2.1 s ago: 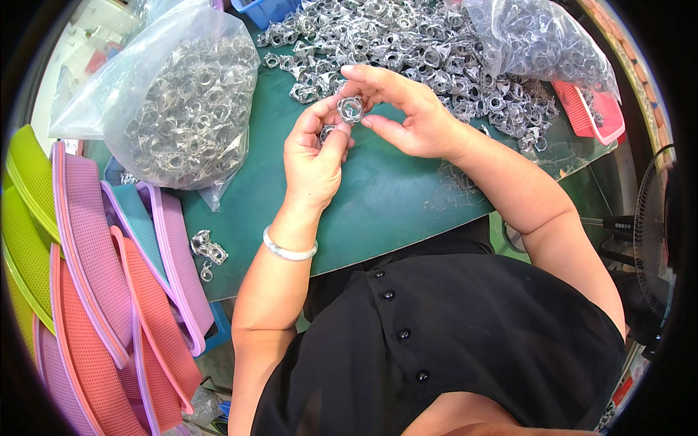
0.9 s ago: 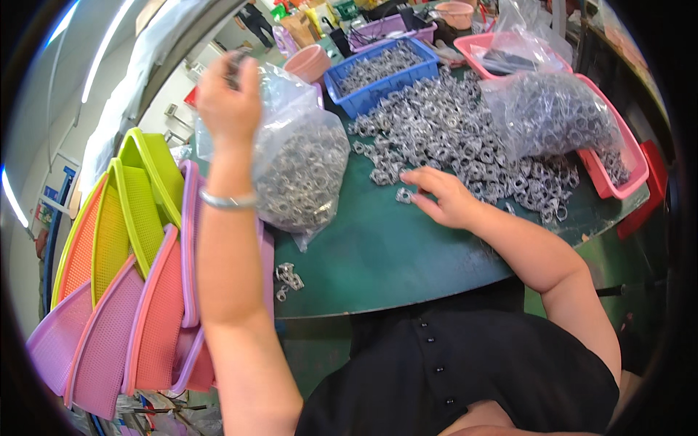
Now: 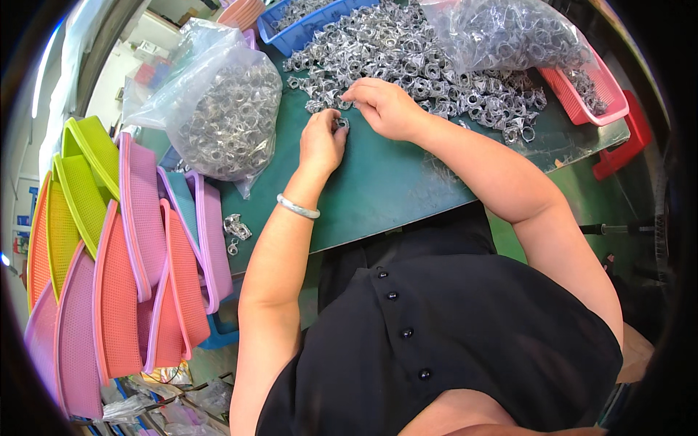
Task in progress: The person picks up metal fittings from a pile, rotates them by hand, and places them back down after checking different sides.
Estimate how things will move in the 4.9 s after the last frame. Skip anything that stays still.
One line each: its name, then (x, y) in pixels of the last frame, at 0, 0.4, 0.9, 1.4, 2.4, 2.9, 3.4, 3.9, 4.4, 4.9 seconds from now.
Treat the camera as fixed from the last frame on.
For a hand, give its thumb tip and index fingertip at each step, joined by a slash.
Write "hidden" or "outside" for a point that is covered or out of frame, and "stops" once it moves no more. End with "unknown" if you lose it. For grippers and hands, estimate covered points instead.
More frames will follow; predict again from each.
square silver metal fitting: (341, 124) (338, 109) (338, 111) (338, 114) (337, 116) (337, 112) (337, 114) (332, 126) (338, 131) (336, 125)
left hand: (345, 131)/(337, 115) (328, 109)/(341, 101) (331, 112)/(345, 104) (332, 114)/(346, 109) (331, 116)/(344, 109) (328, 115)/(345, 108) (327, 115)/(342, 107) (328, 111)/(341, 123) (342, 115)/(346, 125) (323, 109)/(344, 124)
right hand: (361, 103)/(348, 98) (359, 114)/(342, 93) (360, 121)/(343, 101) (363, 122)/(345, 103) (362, 125)/(343, 106) (361, 123)/(345, 103) (361, 125)/(349, 107) (359, 132)/(350, 117) (358, 141)/(348, 122) (359, 140)/(342, 117)

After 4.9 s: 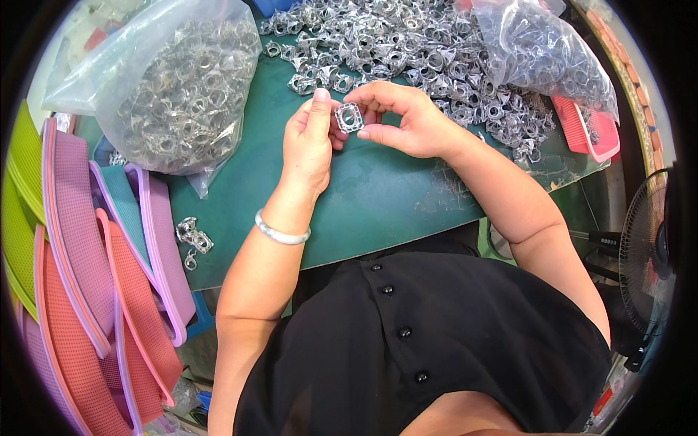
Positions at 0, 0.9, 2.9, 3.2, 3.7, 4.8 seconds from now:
square silver metal fitting: (349, 118) (351, 102) (335, 137) stops
left hand: (321, 90)/(343, 111) (348, 104)/(355, 101) (333, 100)/(357, 96) (335, 101)/(360, 98) (330, 99)/(358, 103) (342, 104)/(353, 93)
right hand: (365, 136)/(348, 104) (378, 107)/(361, 75) (372, 116)/(357, 76) (372, 115)/(356, 75) (376, 113)/(356, 79) (376, 114)/(362, 91)

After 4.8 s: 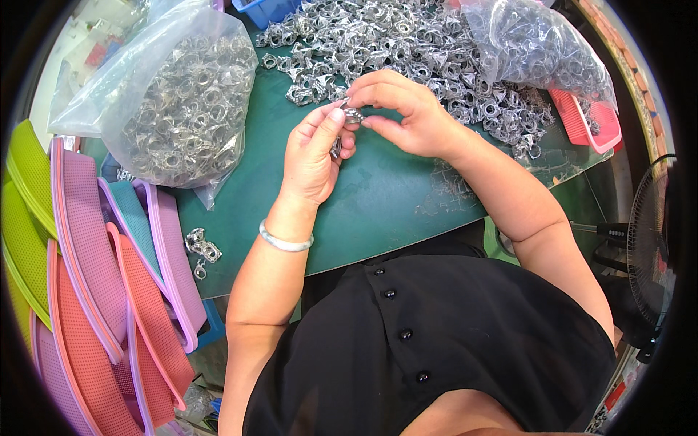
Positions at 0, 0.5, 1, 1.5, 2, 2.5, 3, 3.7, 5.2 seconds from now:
square silver metal fitting: (336, 148) (333, 147) (330, 145) (329, 151) (328, 141) (326, 131) (326, 131) hidden (321, 148)
square silver metal fitting: (350, 114) (349, 112) (332, 113) (334, 137) hidden hidden hidden hidden hidden
square silver metal fitting: hidden hidden hidden hidden (354, 108) (350, 109) (350, 111) (353, 110) (328, 116)
left hand: (337, 114)/(347, 101) (350, 126)/(339, 93) (337, 125)/(336, 96) (331, 115)/(339, 111) (355, 120)/(356, 119) (355, 126)/(339, 100) (356, 127)/(338, 99) (346, 114)/(352, 112) (308, 116)/(327, 92)
right hand: (372, 121)/(355, 100) (370, 119)/(350, 85) (377, 105)/(359, 77) (383, 109)/(377, 100) (372, 119)/(372, 110) (372, 119)/(356, 92) (373, 121)/(349, 81) (375, 119)/(352, 79) (379, 103)/(366, 87)

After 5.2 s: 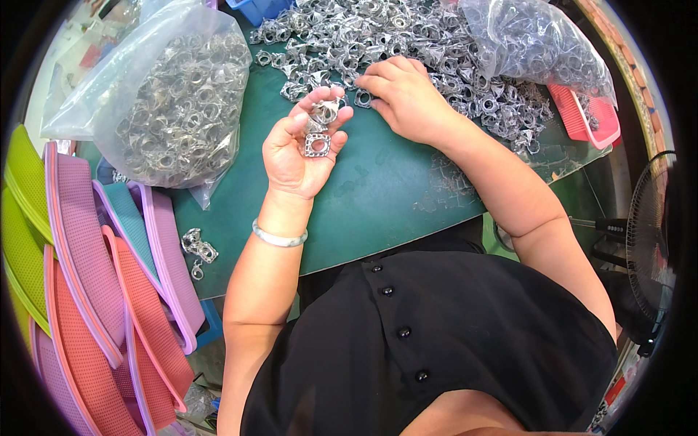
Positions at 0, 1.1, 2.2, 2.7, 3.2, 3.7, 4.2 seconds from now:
square silver metal fitting: (363, 98) (349, 103) (355, 109) hidden hidden hidden hidden
small bunch of metal fittings: hidden hidden hidden hidden hidden (344, 133) (350, 153)
left hand: (303, 113)/(323, 88) (353, 120)/(346, 98) (348, 124)/(346, 103) (351, 121)/(352, 103) (339, 116)/(342, 98) (104, 7)/outside (297, 59)/(289, 42)
right hand: (376, 98)/(362, 83) (368, 112)/(365, 98) (365, 110)/(358, 96) outside (331, 98)/(307, 73) (363, 151)/(338, 131) (329, 95)/(320, 64)

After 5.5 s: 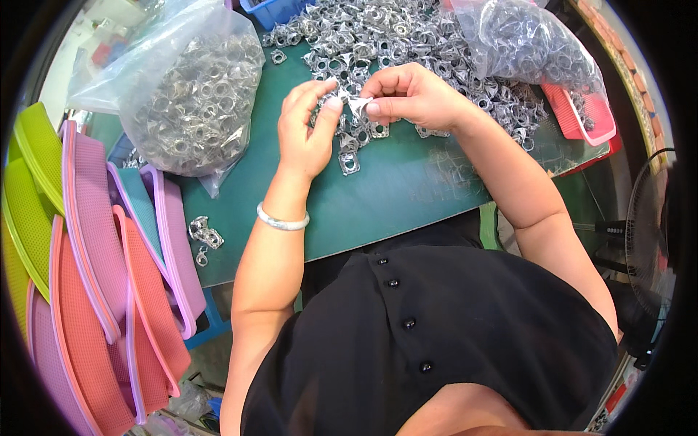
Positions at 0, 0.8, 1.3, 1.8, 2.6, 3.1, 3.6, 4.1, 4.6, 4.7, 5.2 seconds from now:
square silver metal fitting: (359, 107) (342, 101) (344, 98) hidden hidden hidden hidden hidden hidden hidden hidden
left hand: (339, 103)/(333, 88) (350, 117)/(334, 88) (345, 113)/(320, 75) (316, 101)/(305, 85) (318, 102)/(318, 92) (343, 109)/(341, 93) (330, 104)/(339, 91) (329, 105)/(334, 80) (333, 107)/(338, 80) (333, 108)/(338, 82) (334, 110)/(340, 88)
right hand: (369, 112)/(361, 109) (358, 103)/(343, 98) (359, 108)/(348, 102) (310, 6)/(309, 3) (373, 109)/(363, 102) (352, 105)/(346, 99) (356, 109)/(343, 98) (355, 105)/(340, 74) (357, 106)/(341, 79) (358, 107)/(342, 80) (359, 109)/(348, 79)

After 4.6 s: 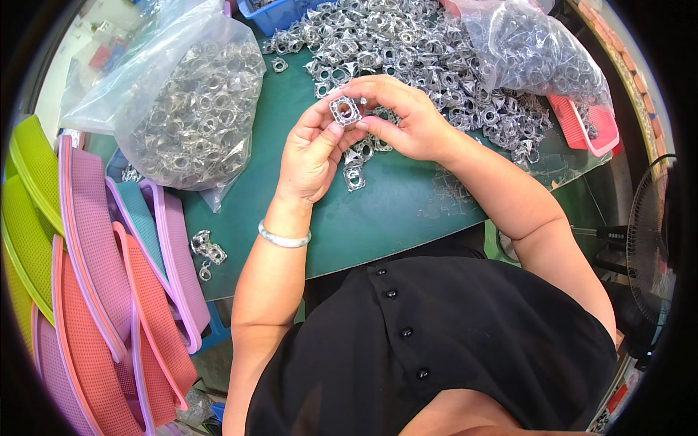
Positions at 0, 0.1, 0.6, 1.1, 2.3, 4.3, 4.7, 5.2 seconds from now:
square silver metal fitting: (346, 111) (346, 111) (349, 110) (348, 109) (348, 108) hidden (342, 154) (329, 143)
square silver metal fitting: hidden hidden hidden hidden hidden (361, 122) (357, 120) (339, 103)
left hand: (339, 121)/(344, 93) (339, 122)/(344, 94) (340, 124)/(345, 100) (341, 123)/(345, 99) (335, 124)/(343, 99) (352, 128)/(355, 116) (351, 125)/(356, 121) (322, 108)/(335, 107)
right hand: (364, 121)/(348, 93) (365, 121)/(348, 94) (366, 123)/(355, 92) (365, 121)/(353, 90) (366, 121)/(353, 86) (373, 119)/(368, 111) (368, 114)/(358, 103) (352, 110)/(341, 89)

